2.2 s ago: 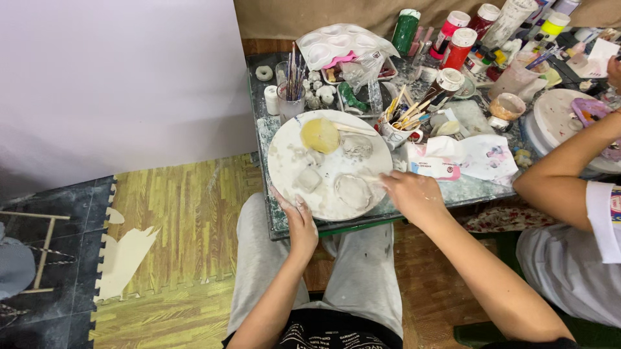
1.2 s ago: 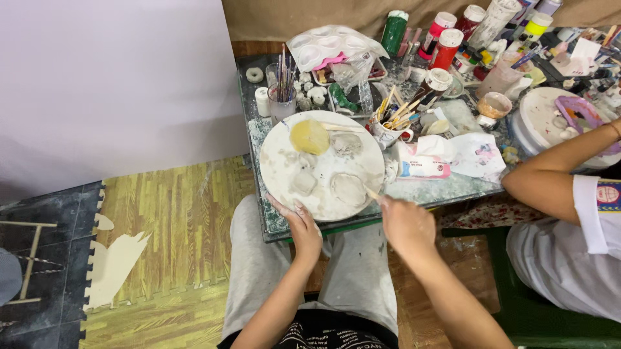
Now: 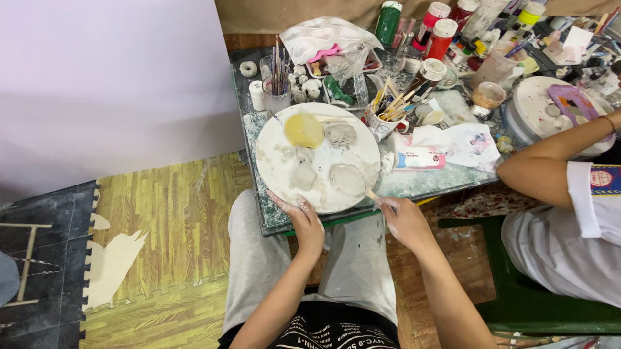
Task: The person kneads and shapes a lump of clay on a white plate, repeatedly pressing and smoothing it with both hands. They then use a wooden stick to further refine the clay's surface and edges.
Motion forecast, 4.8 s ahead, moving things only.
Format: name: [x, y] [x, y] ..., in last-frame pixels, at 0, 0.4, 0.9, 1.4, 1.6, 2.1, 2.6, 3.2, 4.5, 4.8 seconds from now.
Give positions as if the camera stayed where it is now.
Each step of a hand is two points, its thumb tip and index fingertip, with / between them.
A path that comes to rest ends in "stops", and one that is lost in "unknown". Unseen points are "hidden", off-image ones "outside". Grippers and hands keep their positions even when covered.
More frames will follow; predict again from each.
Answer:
flat wooden stick: [375, 197] [374, 199] [382, 208] [381, 200] [378, 200] [385, 193] [382, 184] [375, 176] [380, 191] [377, 190]
left hand: [304, 203]/[269, 192] [303, 200]/[269, 192] [269, 180]/[239, 169] [265, 151]/[257, 137] [265, 149]/[258, 137] [265, 149]/[257, 137] [267, 148]/[260, 135] [267, 144]/[262, 131] [274, 168]/[255, 150] [275, 169]/[256, 151]
right hand: [380, 202]/[379, 200] [378, 205]/[373, 212] [397, 225]/[385, 223] [394, 220]/[391, 206] [384, 217]/[380, 204] [403, 206]/[402, 197] [395, 195]/[394, 185] [379, 180]/[374, 172] [397, 197]/[391, 196] [389, 196]/[386, 195]

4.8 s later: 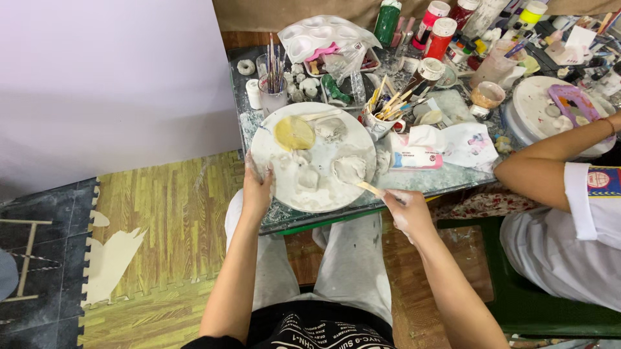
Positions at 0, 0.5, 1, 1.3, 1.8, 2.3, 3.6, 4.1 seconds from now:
flat wooden stick: [372, 189] [367, 187] [365, 180] [373, 184] [370, 173] [383, 153] [368, 170] [395, 178]
flattened gray clay lump: [349, 169] [349, 167] [349, 162] [352, 162] [352, 142] [352, 142] [356, 155] [379, 159]
left hand: [270, 168]/[251, 149] [270, 168]/[248, 152] [271, 170]/[246, 154] [275, 175]/[252, 163] [278, 177]/[265, 176] [265, 171]/[254, 161] [263, 162]/[253, 146] [262, 151]/[260, 137]
right hand: [384, 195]/[381, 194] [374, 189]/[371, 188] [375, 184]/[365, 190] [387, 191]/[383, 190] [385, 178]/[376, 187] [397, 157]/[396, 155] [380, 173]/[371, 180] [402, 185]/[402, 180]

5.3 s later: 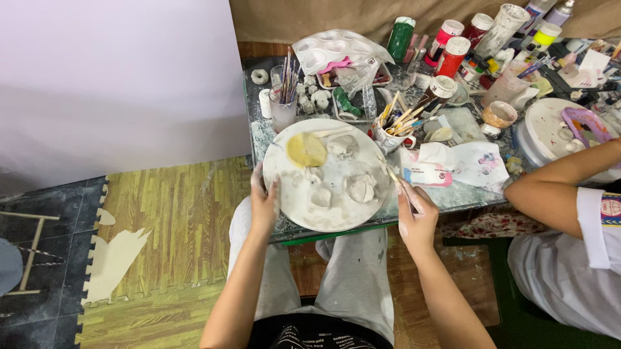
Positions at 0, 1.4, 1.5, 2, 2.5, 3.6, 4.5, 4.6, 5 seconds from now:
flat wooden stick: [395, 178] [370, 191] [363, 193] [352, 200] [341, 210] [360, 193] [341, 213] [333, 212] [338, 215]
flattened gray clay lump: [361, 187] [348, 193] [344, 193] [330, 194] [318, 212] [329, 201] [315, 210] [313, 209] [322, 209]
left hand: [276, 178]/[261, 162] [281, 189]/[264, 176] [281, 187]/[264, 175] [277, 185]/[262, 174] [278, 184]/[261, 173] [336, 210]/[321, 177] [299, 212]/[290, 192] [304, 214]/[296, 197] [339, 220]/[330, 195]
right hand: [398, 192]/[399, 178] [377, 201]/[376, 193] [369, 203]/[368, 196] [360, 213]/[360, 201] [351, 222]/[348, 212] [370, 213]/[368, 198] [353, 235]/[352, 216] [349, 243]/[346, 223] [354, 249]/[346, 225]

